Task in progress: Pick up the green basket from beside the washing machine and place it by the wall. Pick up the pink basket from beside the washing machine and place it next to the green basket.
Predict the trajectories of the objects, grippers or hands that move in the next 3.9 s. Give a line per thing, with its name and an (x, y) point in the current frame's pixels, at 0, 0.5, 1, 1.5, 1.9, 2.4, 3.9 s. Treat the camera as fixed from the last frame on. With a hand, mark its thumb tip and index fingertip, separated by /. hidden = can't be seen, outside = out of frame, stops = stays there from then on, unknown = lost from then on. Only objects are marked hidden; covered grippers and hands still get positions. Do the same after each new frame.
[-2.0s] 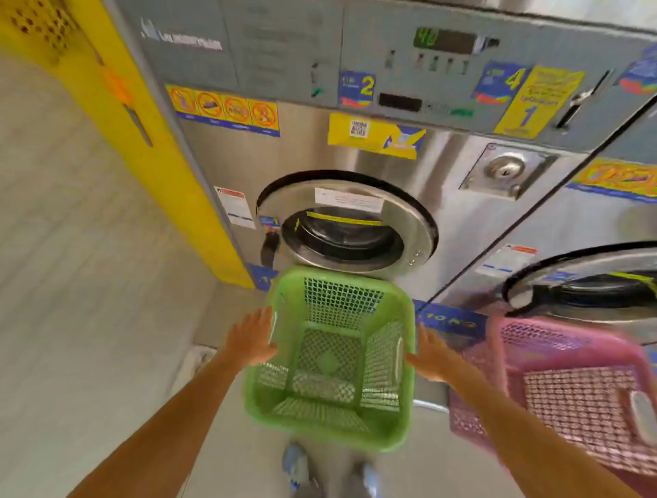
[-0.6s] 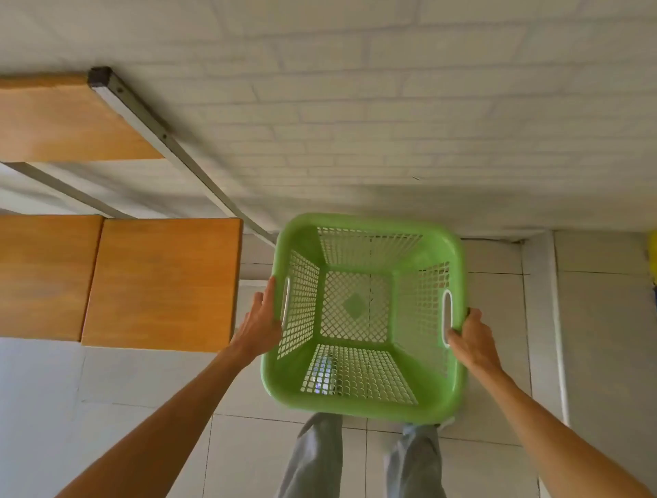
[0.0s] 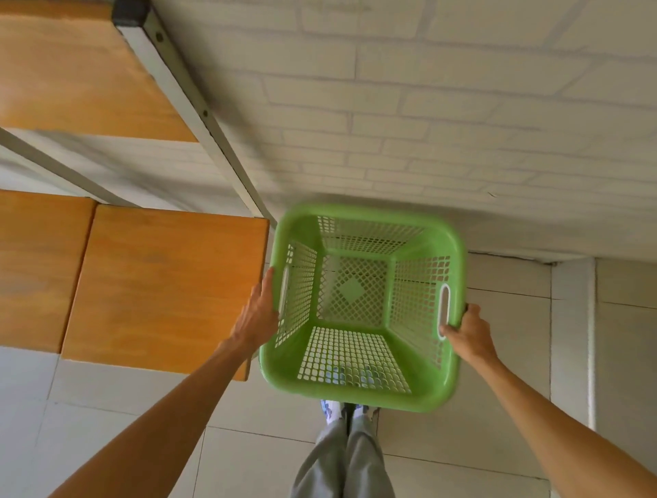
left hand: (270, 313)/(269, 267) (274, 309)/(275, 265) (296, 337)/(280, 277) outside/(565, 404) unknown
right hand: (444, 329)/(461, 317) (444, 321)/(456, 312) (472, 343)/(508, 313) outside unknown

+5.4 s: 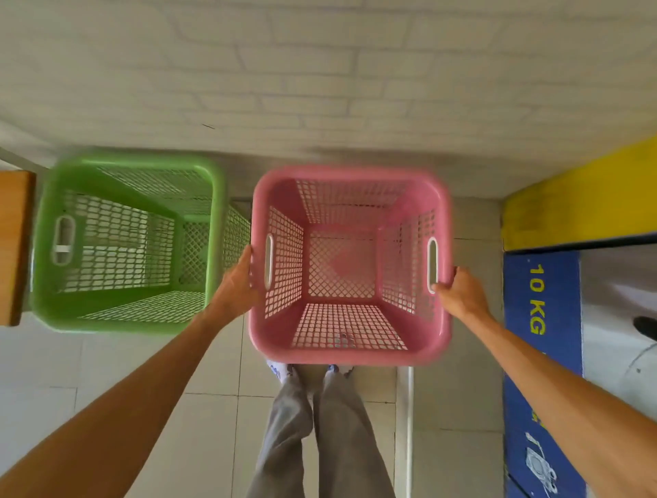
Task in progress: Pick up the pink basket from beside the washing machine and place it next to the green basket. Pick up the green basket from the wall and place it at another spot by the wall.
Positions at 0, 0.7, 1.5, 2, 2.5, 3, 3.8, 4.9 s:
green plastic laundry basket: (139, 244) (139, 244) (136, 242) (148, 244) outside outside hidden hidden
pink plastic laundry basket: (350, 265) (348, 248) (342, 249) stops
left hand: (258, 287)/(252, 248) (261, 259)/(248, 224) (26, 258)/(15, 228) (36, 250)/(35, 224) outside unknown
right hand: (433, 287)/(440, 280) (411, 267)/(435, 252) (180, 251)/(208, 236) (206, 244)/(221, 233) outside unknown

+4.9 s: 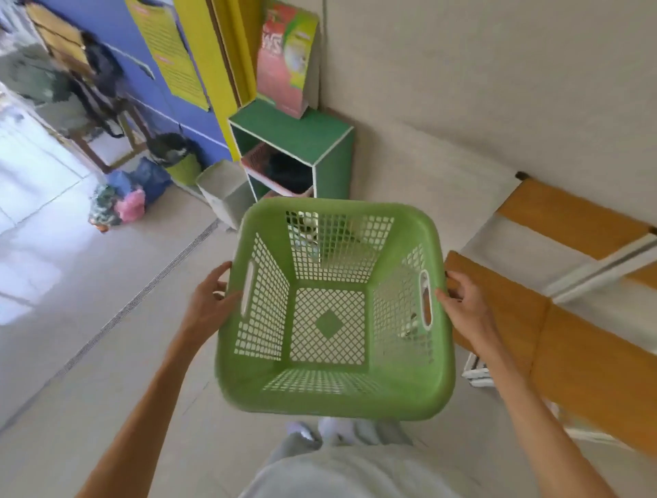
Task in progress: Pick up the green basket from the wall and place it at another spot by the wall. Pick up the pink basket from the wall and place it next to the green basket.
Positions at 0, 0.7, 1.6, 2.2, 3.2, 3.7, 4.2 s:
green plastic laundry basket: (335, 310) (386, 225) (381, 238) (381, 236) (403, 244) (403, 244) hidden
left hand: (237, 292)/(231, 263) (330, 200)/(336, 188) (338, 226)/(345, 214) (344, 226)/(345, 215) (482, 207)/(487, 196) outside outside
right hand: (433, 289)/(441, 270) (450, 251)/(461, 244) (421, 263)/(426, 257) (419, 262)/(429, 256) (548, 303)/(560, 324) outside outside

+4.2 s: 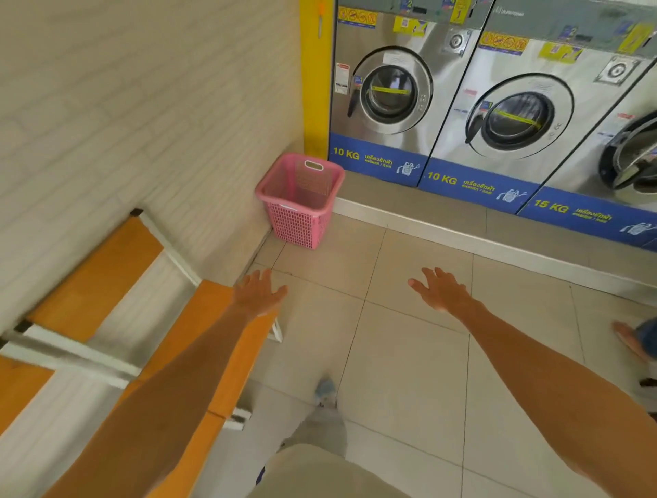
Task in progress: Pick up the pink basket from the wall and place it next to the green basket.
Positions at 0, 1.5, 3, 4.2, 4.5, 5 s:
pink plastic laundry basket: (300, 199) (300, 199) (310, 181) (415, 299) (406, 403) outside
left hand: (286, 288)/(268, 272) (306, 147)/(287, 153) (301, 189)/(298, 196) (516, 315)/(523, 343) (529, 449)/(547, 493) outside
right hand: (412, 281)/(425, 271) (351, 111)/(360, 109) (310, 143)/(313, 145) (355, 248)/(354, 247) (331, 359)/(326, 355) outside

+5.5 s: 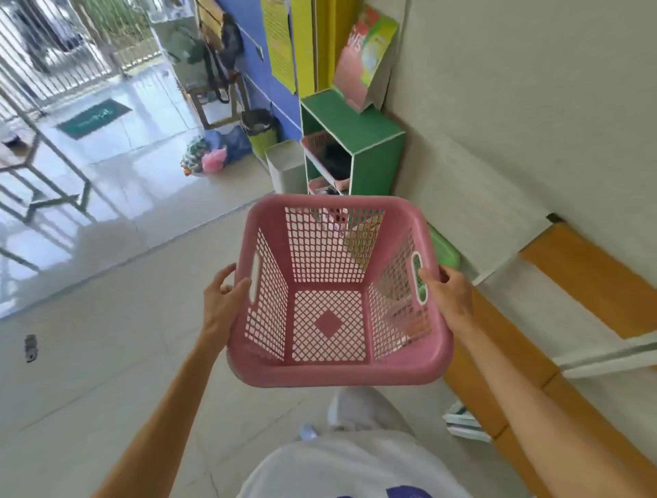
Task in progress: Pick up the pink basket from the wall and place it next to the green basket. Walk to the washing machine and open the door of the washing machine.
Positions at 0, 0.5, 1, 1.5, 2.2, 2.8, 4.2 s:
pink plastic laundry basket: (339, 293) (401, 196) (415, 182) (410, 215) (405, 234) (411, 201) hidden
left hand: (249, 281)/(238, 265) (341, 163)/(341, 162) (371, 151)/(373, 153) (373, 192)/(376, 192) (371, 218)/(372, 212) (411, 179)/(404, 182) outside
right hand: (421, 270)/(424, 277) (468, 214)/(468, 221) (466, 223)/(468, 226) (441, 254)/(444, 255) (417, 267)/(430, 271) (443, 229)/(449, 246) unknown

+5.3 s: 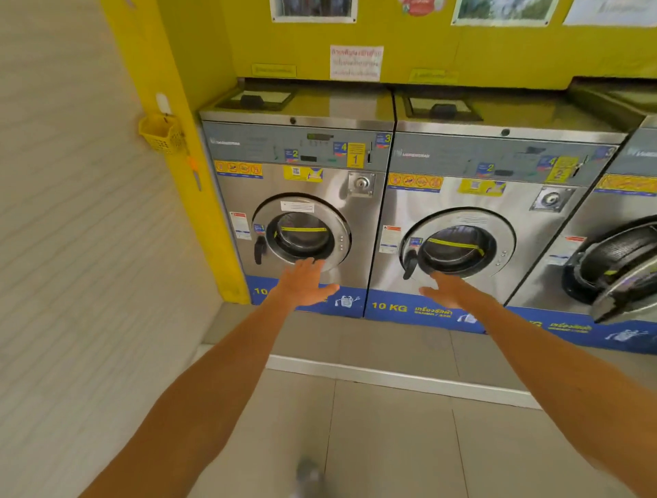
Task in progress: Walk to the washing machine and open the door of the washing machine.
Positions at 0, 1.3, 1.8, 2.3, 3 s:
round steel washing machine door: (457, 246) (462, 244) (462, 251) (475, 259) (519, 290)
left hand: (338, 287)/(321, 264) (392, 230)/(398, 216) (384, 234)/(393, 220) (390, 235)/(395, 221) (408, 229)/(402, 211)
right hand: (420, 290)/(434, 277) (414, 251)/(418, 256) (415, 263)/(420, 266) (439, 284)/(450, 289) (528, 321)/(534, 327)

